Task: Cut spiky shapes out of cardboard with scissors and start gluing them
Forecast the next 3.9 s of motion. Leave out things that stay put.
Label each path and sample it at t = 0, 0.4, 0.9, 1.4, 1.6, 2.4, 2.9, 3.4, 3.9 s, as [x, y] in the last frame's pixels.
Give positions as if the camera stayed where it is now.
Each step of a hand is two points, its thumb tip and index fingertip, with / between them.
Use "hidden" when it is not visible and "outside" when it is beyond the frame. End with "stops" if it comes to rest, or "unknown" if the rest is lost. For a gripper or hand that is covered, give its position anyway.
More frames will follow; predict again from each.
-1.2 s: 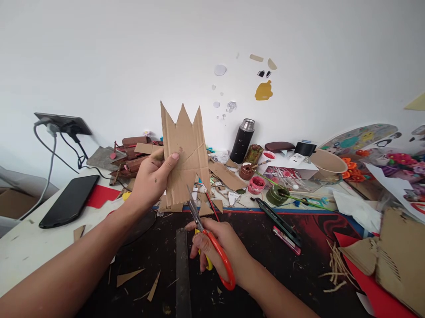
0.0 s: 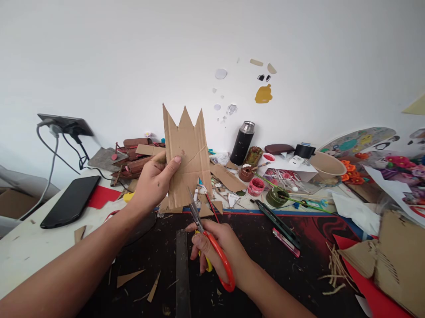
spiky brown cardboard cutout: [187, 160] [186, 160] [187, 165] [187, 164] [187, 166] [187, 164] [189, 165] [190, 168] [191, 170]
left hand: [182, 156]/[186, 153] [182, 156]/[185, 154] [183, 158]/[185, 157] [183, 158]/[186, 158] [184, 159]/[186, 158] [183, 158]/[186, 157] [187, 160]/[189, 159] stops
right hand: [189, 235]/[184, 234] [189, 232]/[184, 235] [190, 230]/[190, 238] [190, 229]/[199, 242] [194, 229]/[199, 243] [186, 239]/[191, 239] [189, 240]/[188, 231] [189, 230]/[200, 241] [195, 229]/[207, 243]

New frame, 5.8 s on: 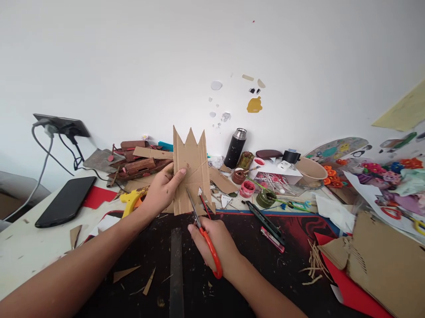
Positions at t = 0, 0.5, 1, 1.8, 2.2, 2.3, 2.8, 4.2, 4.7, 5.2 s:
right hand: [189, 226]/[200, 238] [183, 231]/[188, 237] [180, 247]/[182, 229] [182, 228]/[192, 239] [182, 228]/[193, 239] [181, 229]/[192, 239] [179, 232]/[187, 238] [181, 232]/[190, 238] [183, 228]/[194, 239] [180, 232]/[187, 236]

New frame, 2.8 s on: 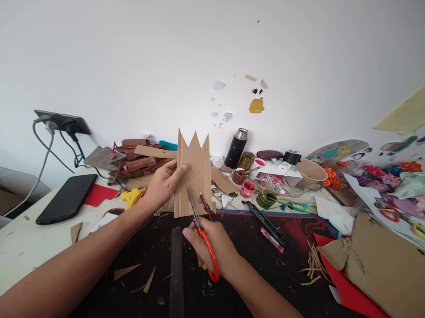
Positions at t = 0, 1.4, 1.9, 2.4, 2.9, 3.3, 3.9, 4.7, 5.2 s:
right hand: [180, 231]/[188, 237] [182, 231]/[191, 238] [184, 227]/[194, 239] [181, 231]/[187, 235] [176, 251]/[182, 231] [178, 243]/[181, 230] [174, 260]/[178, 227] [178, 238]/[182, 234] [182, 229]/[190, 239]

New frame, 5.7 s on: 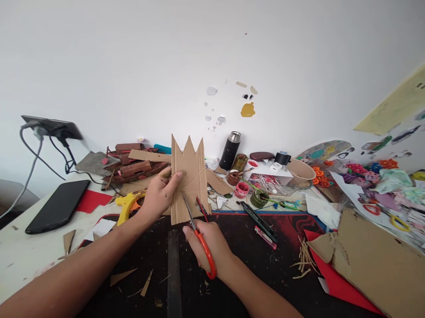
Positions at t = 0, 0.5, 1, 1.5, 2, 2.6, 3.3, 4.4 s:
spiky brown cardboard cutout: [189, 180] [189, 178] [164, 158] [159, 152] [155, 152] hidden hidden [167, 158]
left hand: [184, 171]/[186, 171] [184, 170]/[186, 171] [154, 150]/[157, 154] [151, 148]/[153, 150] [147, 147]/[147, 149] unknown
right hand: [182, 228]/[192, 242] [184, 229]/[192, 241] [178, 236]/[183, 242] [175, 240]/[178, 238] [187, 242]/[174, 229] [176, 241]/[177, 232] [177, 237]/[177, 233] [173, 239]/[176, 233]

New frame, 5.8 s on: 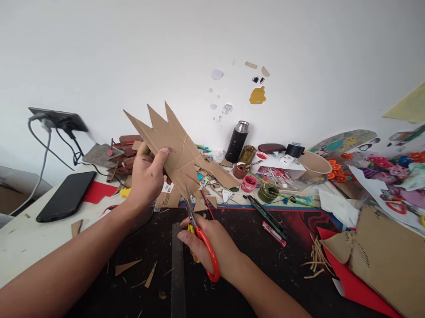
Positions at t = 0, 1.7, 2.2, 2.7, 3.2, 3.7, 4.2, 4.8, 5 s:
right hand: [174, 233]/[179, 229] [174, 235]/[178, 230] [177, 232]/[181, 236] [178, 227]/[184, 236] [182, 224]/[192, 236] [184, 221]/[190, 234] [180, 231]/[184, 226] [183, 223]/[190, 228] [184, 221]/[193, 231]

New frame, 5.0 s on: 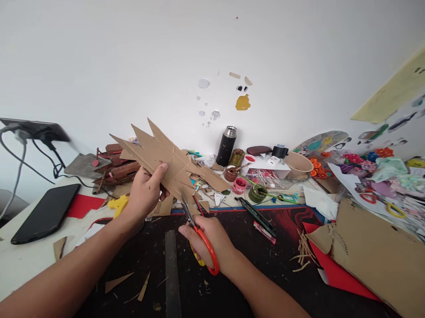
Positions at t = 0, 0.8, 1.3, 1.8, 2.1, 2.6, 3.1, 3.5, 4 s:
spiky brown cardboard cutout: [161, 161] [162, 162] [161, 163] [164, 164] [165, 165] [165, 165] [165, 165] [167, 165] [170, 169]
left hand: [169, 163]/[166, 170] [169, 164]/[165, 168] [169, 164]/[165, 168] [171, 166]/[165, 170] [173, 168]/[167, 170] [172, 167]/[167, 171] [172, 167]/[167, 172] [176, 169]/[170, 174] [175, 171]/[171, 177]
right hand: [177, 228]/[187, 237] [184, 227]/[195, 238] [178, 231]/[184, 235] [176, 231]/[182, 231] [180, 226]/[189, 236] [181, 227]/[194, 238] [178, 230]/[182, 232] [178, 229]/[184, 232] [180, 224]/[191, 239]

